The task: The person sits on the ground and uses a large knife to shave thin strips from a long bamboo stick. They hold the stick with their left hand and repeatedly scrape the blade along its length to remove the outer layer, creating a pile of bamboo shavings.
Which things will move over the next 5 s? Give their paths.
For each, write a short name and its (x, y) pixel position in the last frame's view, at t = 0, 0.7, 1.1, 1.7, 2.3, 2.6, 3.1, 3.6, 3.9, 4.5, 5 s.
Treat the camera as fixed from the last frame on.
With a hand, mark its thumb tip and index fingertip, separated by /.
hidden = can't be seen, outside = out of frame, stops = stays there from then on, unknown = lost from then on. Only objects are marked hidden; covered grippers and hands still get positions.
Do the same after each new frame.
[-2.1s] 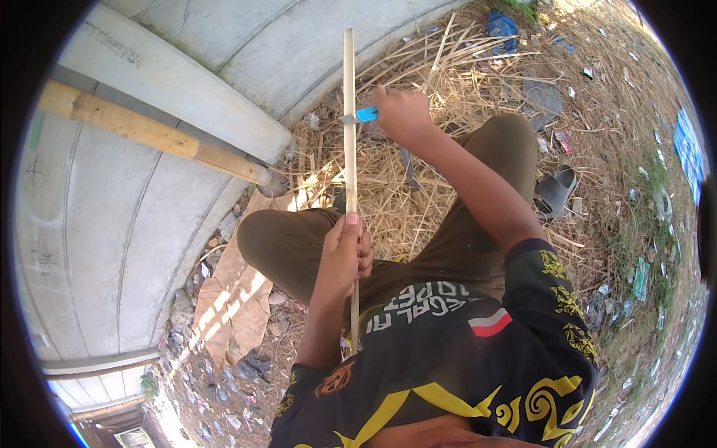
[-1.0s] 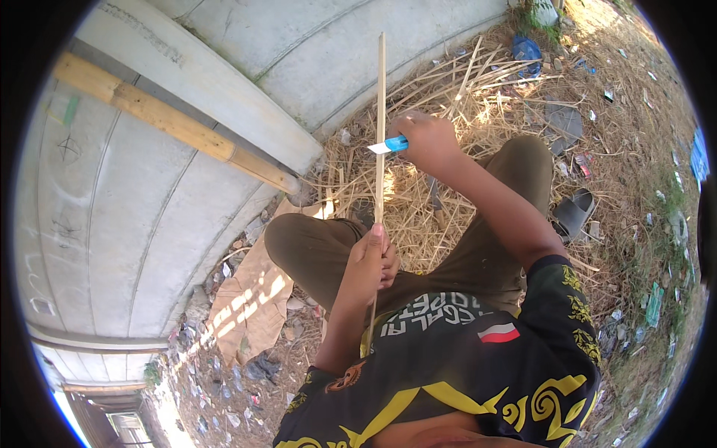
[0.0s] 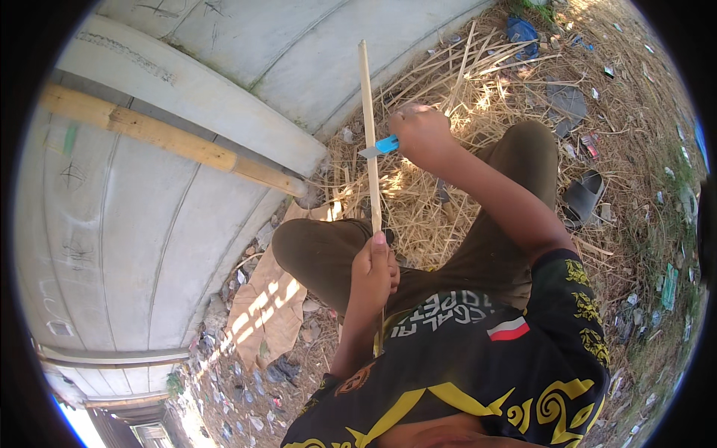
long flat bamboo strip: (374, 193) (402, 180) (448, 213) (368, 191) (392, 188) (410, 201) (363, 205) (372, 192) (388, 193) (394, 236) (343, 229)
blue utility knife: (387, 146) (420, 87) (477, 54) (382, 160) (407, 99) (457, 55) (372, 181) (379, 135) (396, 111) (446, 75) (352, 201)
left hand: (377, 232)/(385, 258) (397, 237)/(403, 266) (421, 278)/(417, 300) (372, 217)/(379, 240) (391, 225)/(398, 248) (399, 267)/(403, 284) (370, 225)/(374, 237) (381, 224)/(383, 239) (393, 232)/(393, 247) (371, 312)/(372, 320) (349, 264)/(364, 275)
right hand: (399, 132)/(403, 131) (433, 85)/(436, 89) (478, 67)/(482, 74) (395, 147)/(400, 147) (420, 97)/(425, 97) (459, 70)/(461, 75) (389, 168)/(394, 166) (396, 126)/(399, 125) (411, 107)/(415, 106) (441, 94)/(445, 95) (364, 191)/(366, 187)

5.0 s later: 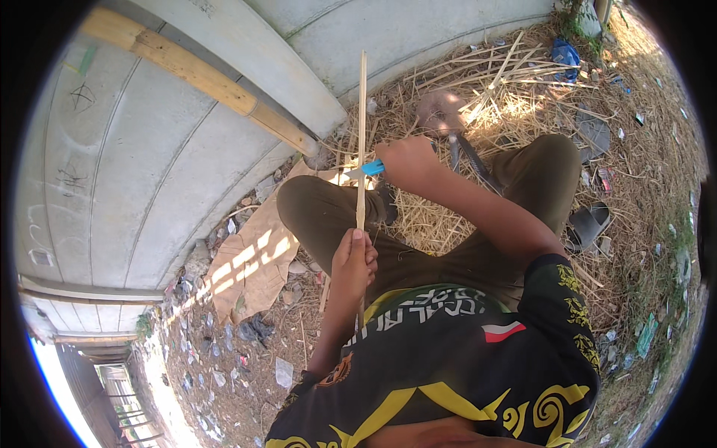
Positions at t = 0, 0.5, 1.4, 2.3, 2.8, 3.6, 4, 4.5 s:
long flat bamboo strip: (361, 193) (397, 186) (374, 168) (377, 173) (420, 195) (380, 170) (384, 160) (413, 168)
blue utility knife: (373, 168) (419, 99) (390, 138) (396, 126) (464, 84) (391, 147) (393, 128) (437, 83)
left hand: (359, 230)/(371, 245) (392, 224)/(394, 234) (377, 208)/(380, 220) (378, 213)/(379, 227) (394, 265)/(391, 278) (380, 205)/(388, 221) (382, 198)/(392, 212) (404, 220)/(407, 233)
right hand: (388, 161)/(391, 157) (430, 108)/(433, 110) (408, 131)/(411, 130) (414, 126)/(417, 129) (469, 93)/(471, 95) (405, 132)/(409, 131) (407, 114)/(412, 115) (451, 85)/(452, 88)

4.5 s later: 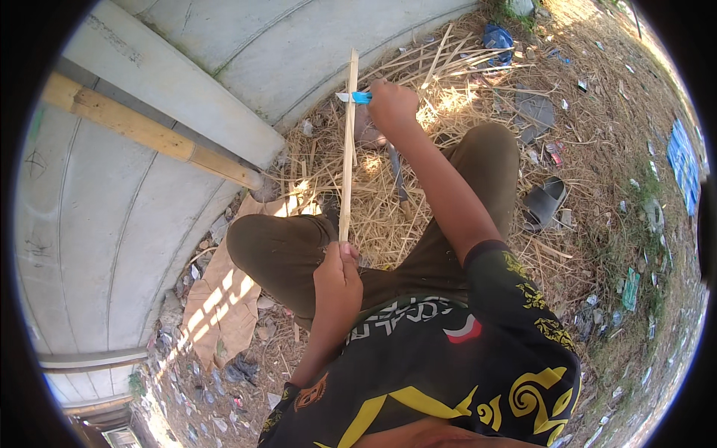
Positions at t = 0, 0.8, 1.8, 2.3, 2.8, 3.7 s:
long flat bamboo strip: (346, 193) (319, 235) (307, 206) (353, 196) (340, 197) (361, 202)
blue utility knife: (362, 97) (337, 125) (321, 154) (388, 65) (388, 123) (386, 101)
left hand: (345, 247)/(353, 258) (321, 285)/(333, 292) (313, 255)/(327, 275) (343, 275)/(352, 296) (336, 242)/(345, 260) (356, 246)/(361, 265)
right hand: (376, 97)/(379, 99) (333, 132)/(346, 130) (333, 133)/(338, 133) (397, 56)/(402, 57) (388, 123)/(390, 118) (400, 107)/(402, 110)

